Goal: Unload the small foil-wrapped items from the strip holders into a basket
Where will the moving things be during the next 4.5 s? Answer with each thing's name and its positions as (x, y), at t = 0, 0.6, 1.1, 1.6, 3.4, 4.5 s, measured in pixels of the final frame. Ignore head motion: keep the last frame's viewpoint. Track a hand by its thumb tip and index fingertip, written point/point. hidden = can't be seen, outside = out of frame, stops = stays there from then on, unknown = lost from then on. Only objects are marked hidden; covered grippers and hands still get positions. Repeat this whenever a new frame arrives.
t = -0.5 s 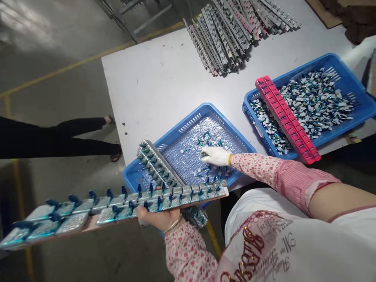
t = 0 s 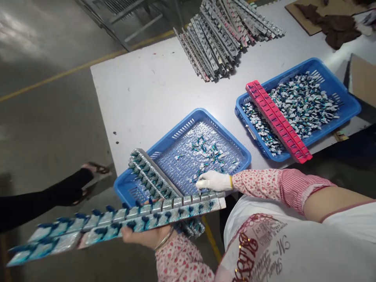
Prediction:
pair of foil-covered wooden strip holders: (132, 222) (133, 215) (147, 203) (154, 207) (167, 194) (180, 193)
left hand: (124, 226)/(135, 203) (137, 206)/(145, 190) (146, 196)/(155, 184) (146, 204)/(156, 187) (163, 201)/(176, 184) (192, 191)/(188, 183)
right hand: (196, 186)/(200, 190) (211, 151)/(213, 148) (197, 192)/(203, 190) (199, 162)/(201, 160) (179, 183)/(184, 179) (154, 176)/(159, 175)

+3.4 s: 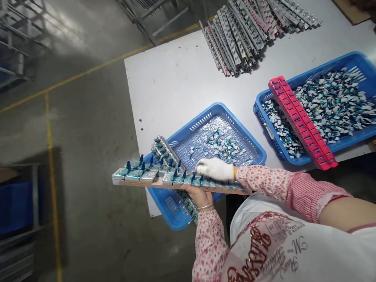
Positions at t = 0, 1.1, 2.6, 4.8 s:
pair of foil-covered wooden strip holders: (184, 179) (195, 180) (195, 185) (212, 149)
left hand: (180, 185)/(192, 172) (207, 180)/(203, 172) (207, 179)/(203, 174) (195, 165)/(193, 158)
right hand: (196, 170)/(199, 168) (174, 161)/(178, 161) (197, 145)/(196, 149) (229, 175)/(230, 150)

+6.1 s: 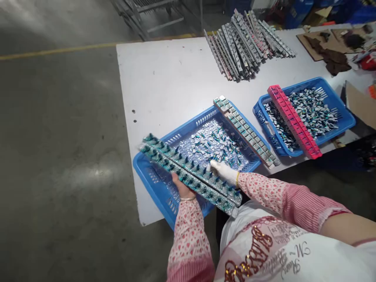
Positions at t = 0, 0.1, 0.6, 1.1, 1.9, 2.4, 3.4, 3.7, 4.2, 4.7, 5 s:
pair of teal-stained silver strip holders: (191, 175) (178, 176) (145, 245) (144, 259) (133, 259) (133, 269) (145, 254) (142, 251) (144, 247) (145, 243) (153, 237)
left hand: (173, 172)/(185, 160) (168, 178)/(177, 165) (150, 252)/(147, 228) (132, 275)/(134, 246) (122, 274)/(125, 244) outside/(114, 260) (132, 266)/(137, 238) (135, 254)/(139, 232) (138, 252)/(145, 227) (132, 250)/(140, 227) (138, 246)/(142, 224)
right hand: (211, 159)/(207, 170) (205, 165)/(204, 171) (185, 184)/(188, 184) (187, 226)/(193, 215) (176, 224)/(182, 213) (193, 218)/(195, 208) (188, 187)/(191, 181) (194, 227)/(198, 214) (195, 191)/(195, 185) (204, 219)/(208, 212) (197, 182)/(195, 183)

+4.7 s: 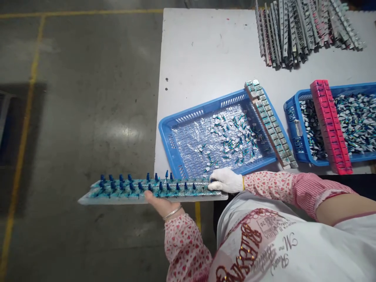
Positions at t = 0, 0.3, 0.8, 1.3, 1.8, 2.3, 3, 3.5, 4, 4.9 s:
pair of teal-stained silver strip holders: (156, 190) (162, 189) (172, 184) (177, 185) (182, 183) (178, 176) (176, 175) (176, 177) (170, 177) (176, 182)
left hand: (147, 190)/(154, 177) (151, 189)/(156, 175) (168, 182)/(171, 172) (170, 184)/(175, 172) (179, 182)/(181, 175) (179, 174)/(182, 170) (180, 175)/(180, 170) (176, 179)/(178, 171) (173, 178)/(174, 169) (182, 184)/(182, 175)
right hand: (208, 189)/(212, 186) (210, 156)/(207, 157) (197, 185)/(204, 182) (204, 158)/(207, 157) (186, 185)/(193, 180) (188, 173)/(191, 172) (204, 145)/(205, 147) (197, 177)/(201, 179) (196, 172)/(201, 175) (191, 164)/(198, 168)

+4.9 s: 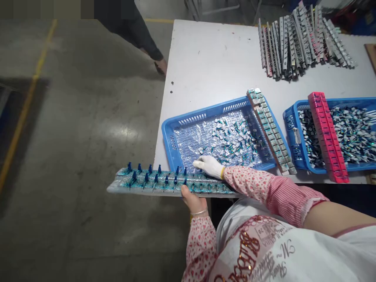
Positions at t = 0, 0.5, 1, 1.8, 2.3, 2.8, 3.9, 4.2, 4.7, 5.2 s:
pair of teal-stained silver strip holders: (176, 183) (182, 190) (194, 188) (194, 189) (192, 187) (198, 184) (202, 186) (202, 187) (208, 187) (207, 185)
left hand: (182, 186)/(183, 177) (181, 191)/(182, 182) (156, 196)/(164, 180) (167, 189)/(172, 178) (175, 184)/(178, 176) (174, 181)/(176, 173) (172, 186)/(181, 173) (175, 182)/(183, 172) (175, 186)/(182, 175) (181, 183)/(187, 174)
right hand: (192, 166)/(199, 170) (196, 167)/(199, 160) (218, 201)/(204, 174) (197, 153)/(199, 156) (192, 194)/(198, 185) (196, 162)/(201, 164) (185, 176)/(191, 173) (181, 179)/(189, 178) (193, 150)/(199, 151) (186, 154)/(191, 157)

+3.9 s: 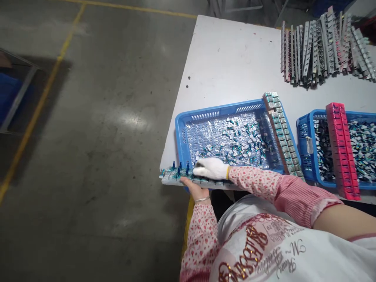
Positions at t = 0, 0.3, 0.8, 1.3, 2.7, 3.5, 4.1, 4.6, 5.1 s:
pair of teal-stained silver strip holders: (209, 182) (209, 184) (214, 183) (214, 182) (215, 180) (215, 178) (214, 181) (212, 181) (222, 143)
left hand: (181, 178)/(189, 167) (184, 174)/(191, 166) (184, 179)/(191, 169) (189, 176)/(195, 168) (190, 174)/(195, 167) (189, 173)/(193, 166) (188, 172)/(194, 163) (178, 180)/(187, 164) (186, 142)/(196, 135)
right hand: (194, 170)/(199, 168) (191, 172)/(197, 173) (204, 146)/(209, 147) (197, 149)/(200, 152) (194, 139)/(197, 142) (202, 142)/(203, 142) (190, 152)/(195, 156) (207, 147)/(208, 147) (246, 178)/(245, 149)

